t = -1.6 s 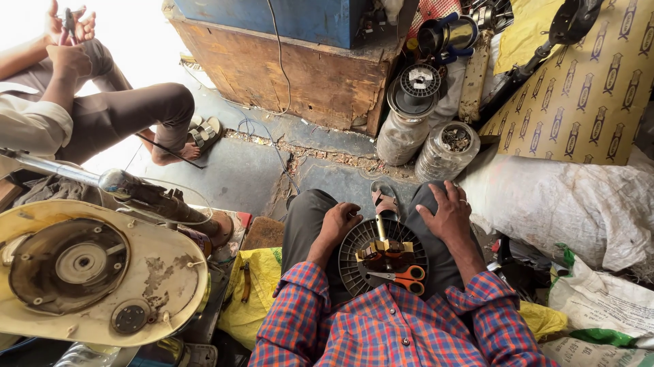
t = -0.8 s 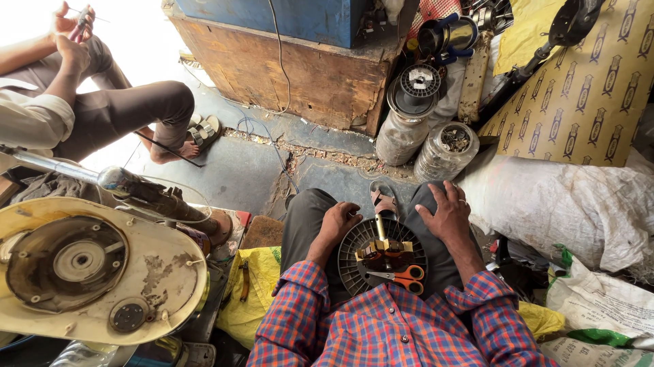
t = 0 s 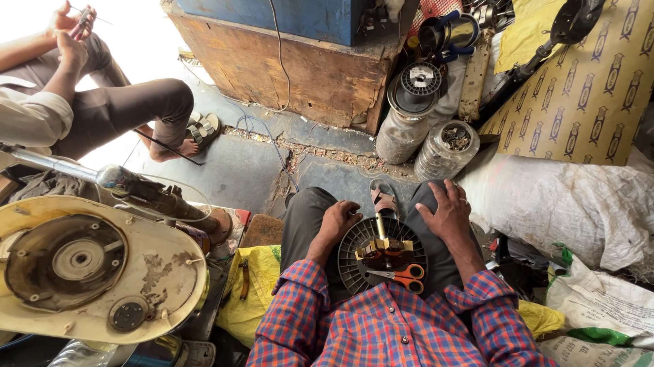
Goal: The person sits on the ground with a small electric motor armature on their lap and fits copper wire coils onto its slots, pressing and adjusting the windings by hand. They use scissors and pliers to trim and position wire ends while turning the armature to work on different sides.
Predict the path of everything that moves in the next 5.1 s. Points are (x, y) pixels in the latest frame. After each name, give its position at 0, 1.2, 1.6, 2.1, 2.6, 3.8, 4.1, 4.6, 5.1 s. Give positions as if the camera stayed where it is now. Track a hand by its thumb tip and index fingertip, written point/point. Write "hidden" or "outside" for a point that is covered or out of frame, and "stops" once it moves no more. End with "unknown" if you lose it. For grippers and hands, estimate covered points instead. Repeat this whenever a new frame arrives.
motor armature with metal shaft: (384, 250) (384, 250) (384, 250) (384, 250) (384, 250) (391, 236) (390, 236) stops
left hand: (361, 215)/(357, 207) (362, 215)/(358, 207) (362, 215)/(358, 207) (362, 215)/(358, 206) (363, 213)/(359, 205) (388, 244)/(389, 233) (390, 252)/(385, 252) (377, 217)/(378, 211) (398, 206)/(387, 201)
right hand: (418, 208)/(433, 184) (418, 207)/(432, 184) (418, 207)/(432, 183) (418, 207)/(433, 183) (420, 207)/(434, 183) (410, 238)/(409, 231) (415, 228)/(416, 223) (398, 257)/(407, 265) (397, 199)/(403, 202)

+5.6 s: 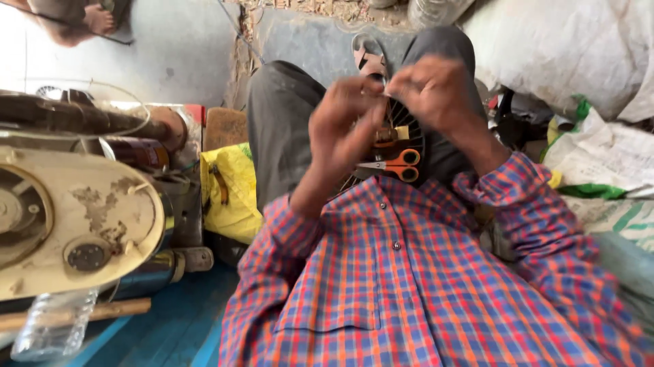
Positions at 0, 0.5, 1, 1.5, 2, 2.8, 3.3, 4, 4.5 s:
motor armature with metal shaft: (384, 136) (383, 135) (387, 125) (378, 131) (375, 140) (376, 137) (369, 137) (363, 134) (382, 131)
left hand: (388, 118)/(385, 111) (387, 154)/(400, 136) (387, 141)/(396, 125) (371, 121)/(376, 112) (384, 91)/(373, 84) (375, 113)/(377, 103) (373, 107)/(369, 99) (366, 112)/(365, 106) (388, 94)/(382, 85)
right hand: (388, 89)/(395, 84) (403, 111)/(407, 108) (416, 159)/(413, 157) (397, 164)/(394, 170) (389, 74)/(401, 80) (391, 177)/(399, 173) (378, 106)/(380, 107) (381, 152)/(386, 155) (390, 59)/(403, 57)

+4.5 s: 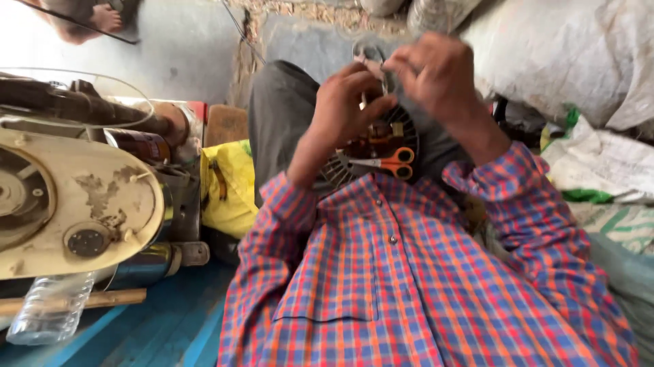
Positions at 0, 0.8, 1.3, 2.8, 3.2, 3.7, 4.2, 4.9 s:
motor armature with metal shaft: (378, 133) (370, 137) (372, 136) (366, 127) (362, 117) (369, 127) (377, 129) (367, 141)
left hand: (383, 98)/(378, 90) (362, 118)/(366, 113) (371, 148)/(359, 100) (343, 126)/(325, 93) (353, 144)/(336, 107) (362, 140)/(361, 120) (370, 141)/(369, 127) (258, 136)/(254, 130)
right hand: (385, 65)/(397, 63) (378, 169)/(390, 165) (391, 80)/(392, 82) (401, 88)/(369, 95) (370, 130)/(367, 111) (362, 145)/(363, 123) (386, 140)/(380, 117) (482, 161)/(482, 147)

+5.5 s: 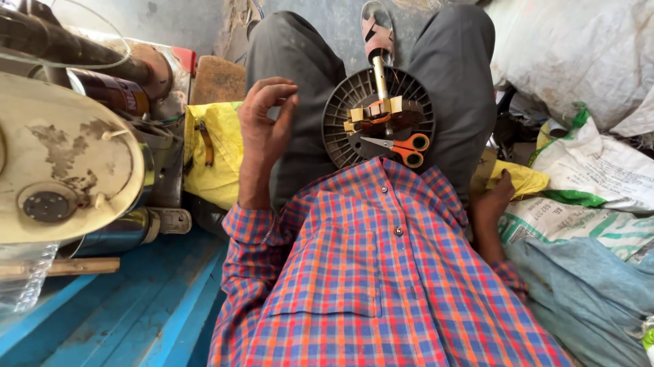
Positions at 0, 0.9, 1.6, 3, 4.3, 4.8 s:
orange-handled scissors: (402, 148) (388, 161) (404, 190) (404, 153) (408, 161) (407, 163)
printed tan insulation paper sheet: (483, 171) (249, 95) (446, 93) (467, 107) (488, 138) (484, 143)
left hand: (293, 98)/(293, 90) (223, 94)/(214, 64) (373, 75)/(367, 44) (397, 90)/(392, 75) (408, 115)/(411, 98) (414, 126)/(416, 100)
right hand: (482, 180)/(501, 172) (409, 176)/(394, 160) (407, 207)/(397, 160) (401, 176)/(398, 127) (402, 180)/(401, 144) (401, 176)/(401, 147)

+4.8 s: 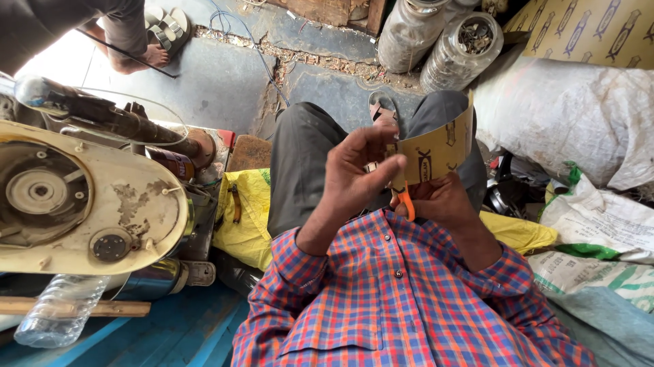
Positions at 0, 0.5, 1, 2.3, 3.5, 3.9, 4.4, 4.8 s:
orange-handled scissors: (404, 194) (393, 210) (398, 192) (403, 189) (410, 203) (406, 208) (414, 215) (485, 251)
printed tan insulation paper sheet: (435, 150) (414, 100) (420, 127) (425, 134) (436, 145) (440, 152) (414, 134) (288, 125)
narrow tan paper strip: hidden hidden hidden hidden (403, 177) (397, 184) (373, 180) (358, 180)
left hand: (400, 158)/(400, 138) (362, 125)/(372, 123) (383, 134)/(382, 128) (395, 146)/(394, 139) (398, 157)/(401, 147) (422, 174)/(415, 158) (378, 150)/(380, 150) (259, 153)/(263, 148)
right hand: (401, 207)/(398, 182) (400, 235)/(387, 197) (397, 212)/(390, 171) (400, 204)/(395, 179) (405, 213)/(404, 171) (402, 220)/(400, 185) (417, 230)/(412, 188) (480, 255)/(489, 245)

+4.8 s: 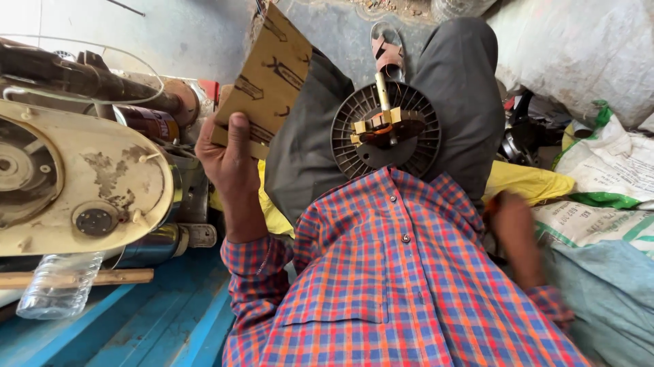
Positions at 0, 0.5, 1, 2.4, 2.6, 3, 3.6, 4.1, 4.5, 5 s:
motor armature with metal shaft: (388, 124) (388, 124) (388, 124) (388, 124) (388, 124) (387, 119) (388, 117) (392, 110) (397, 109) (389, 124)
orange-handled scissors: (493, 206) (481, 214) hidden hidden hidden hidden hidden hidden hidden hidden
printed tan insulation paper sheet: (266, 82) (420, 183) hidden (497, 192) (497, 192) (497, 192) (497, 192) hidden hidden hidden
narrow tan paper strip: (355, 145) (334, 145) (315, 145) (400, 140) (405, 126) (406, 123) (404, 116) (401, 105) (407, 100) hidden
left hand: (237, 116)/(242, 109) (387, 181)/(371, 180) (299, 112)/(326, 104) (384, 150)/(382, 136) (388, 137)/(386, 127) (410, 142)/(400, 119) (400, 127)/(395, 110) (394, 118)/(387, 55) (393, 89)/(400, 40) (407, 115)/(397, 113)
right hand: (488, 211)/(498, 200) (523, 172)/(515, 139) (479, 211)/(484, 205) (423, 138)/(425, 132) (420, 131)/(424, 124) (413, 132)/(420, 115) (407, 126)/(422, 108) (401, 121)/(408, 82) stops

